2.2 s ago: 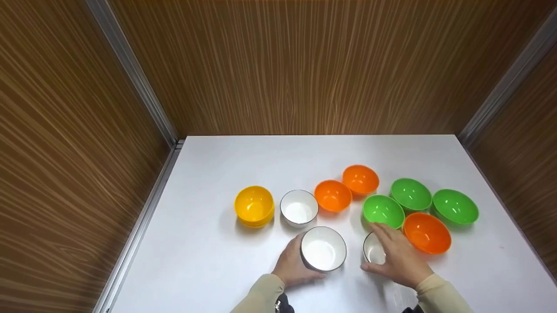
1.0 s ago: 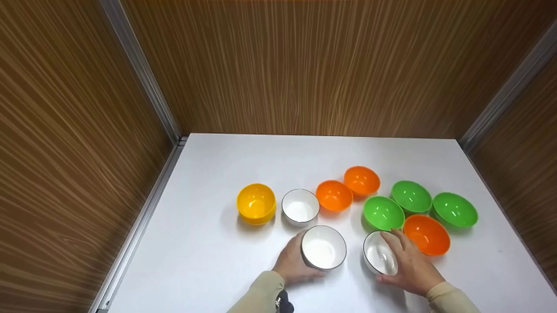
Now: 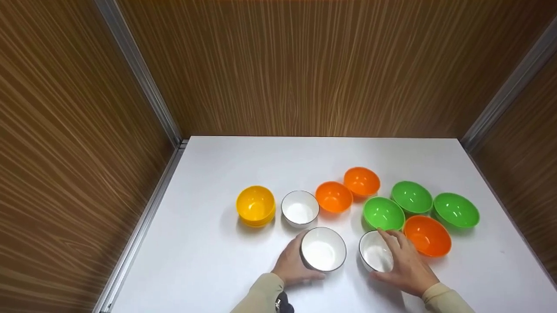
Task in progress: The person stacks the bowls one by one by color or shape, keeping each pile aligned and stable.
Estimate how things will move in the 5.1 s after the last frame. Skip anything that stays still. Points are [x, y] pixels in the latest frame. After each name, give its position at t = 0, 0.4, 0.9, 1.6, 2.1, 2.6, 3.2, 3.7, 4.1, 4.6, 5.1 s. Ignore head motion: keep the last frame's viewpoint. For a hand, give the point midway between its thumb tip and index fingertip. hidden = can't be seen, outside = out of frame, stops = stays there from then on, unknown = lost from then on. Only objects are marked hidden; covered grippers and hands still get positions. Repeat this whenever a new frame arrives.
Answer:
white bowl with dark rim: [378, 252] [368, 245] [338, 235] [325, 237] [322, 244] stops
right hand: [378, 249] [368, 242] [341, 235] [326, 239] [323, 247] [323, 249] [330, 246] [331, 246] [331, 238] [333, 202] [307, 197]

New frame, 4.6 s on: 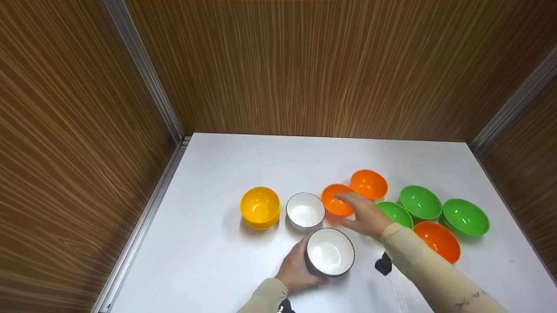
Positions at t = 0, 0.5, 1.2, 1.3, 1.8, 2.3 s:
right hand: [340, 206] [313, 200] [301, 209] stops

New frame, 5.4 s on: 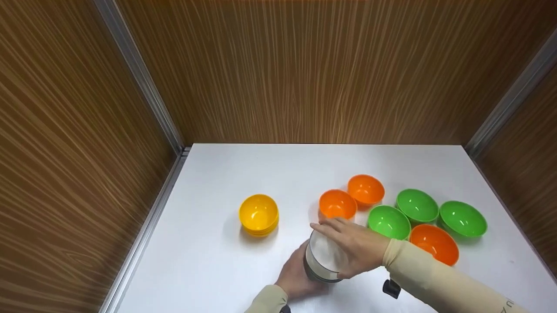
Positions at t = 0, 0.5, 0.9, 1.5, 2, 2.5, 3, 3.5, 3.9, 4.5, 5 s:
white bowl with dark rim: [326, 264] [326, 264] [326, 264] [326, 264] [326, 265] [326, 264] [328, 264] [329, 263] [326, 259] [314, 240] [308, 225]
white bowl with dark rim: [327, 260] [327, 259] [327, 259] [327, 259] [327, 260] [327, 259] [329, 260] [329, 259] [327, 255] [315, 235] [309, 221]
white bowl with dark rim: [331, 249] [331, 253] [330, 255] [328, 256] [328, 256] [328, 254] [329, 254] [330, 254] [327, 250] [315, 231] [309, 218]
left hand: [327, 256] [327, 256] [325, 256] [324, 257] [325, 256] [325, 256] [317, 259] [319, 262] [315, 258] [305, 241] [300, 231]
right hand: [329, 249] [330, 253] [329, 254] [327, 257] [329, 255] [336, 252] [350, 253] [349, 260] [346, 256] [335, 241] [328, 230]

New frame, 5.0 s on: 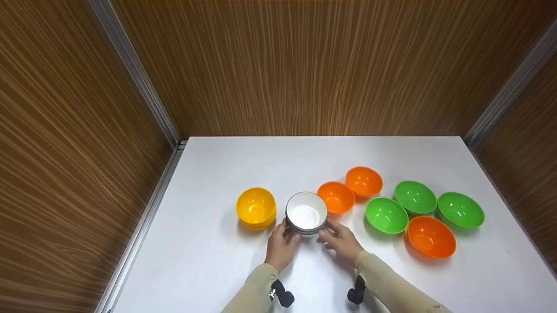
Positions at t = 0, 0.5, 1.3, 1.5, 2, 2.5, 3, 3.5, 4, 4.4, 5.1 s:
orange plastic bowl: [336, 198] [336, 198] [336, 198] [336, 198] [336, 197] [341, 208] [343, 224] [335, 243] [328, 253] stops
left hand: [298, 224] [295, 219] [297, 224] [300, 232] [303, 239] [305, 241] [310, 242] [325, 247] stops
right hand: [325, 223] [323, 217] [333, 214] [348, 210] [342, 205] [350, 218] [357, 231] [352, 243] [346, 248] stops

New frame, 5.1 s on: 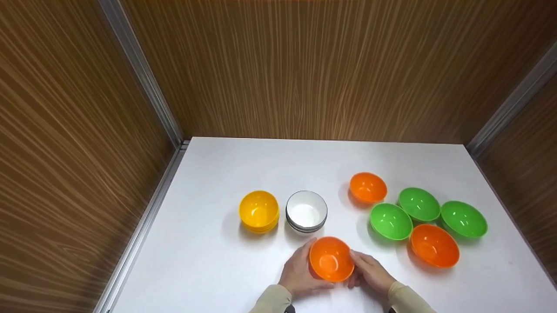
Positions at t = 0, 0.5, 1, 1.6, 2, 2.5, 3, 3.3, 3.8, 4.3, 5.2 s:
orange plastic bowl: [434, 246] [434, 246] [434, 246] [434, 246] [434, 246] [432, 246] [431, 246] [430, 246] [430, 245] [434, 241] [415, 230]
right hand: [351, 253] [350, 255] [352, 255] [366, 243] [409, 227] [438, 236] [437, 239] [434, 238] [434, 238] [440, 236] [418, 225]

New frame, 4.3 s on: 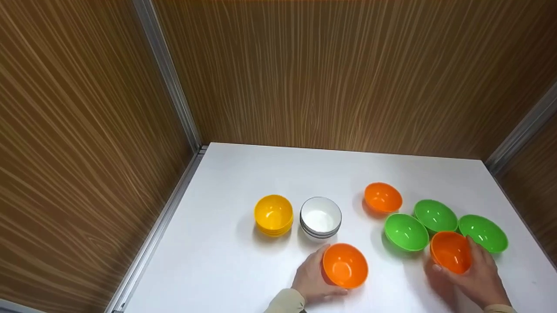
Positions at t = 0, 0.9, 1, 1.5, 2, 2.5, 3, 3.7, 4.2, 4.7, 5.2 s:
orange plastic bowl: [452, 253] [432, 239] [428, 238] [407, 237] [379, 242] [357, 252] [347, 258] [344, 263] stops
right hand: [458, 248] [435, 235] [431, 234] [408, 234] [381, 240] [358, 249] [350, 256] [346, 261] [346, 262] [347, 262] [367, 234]

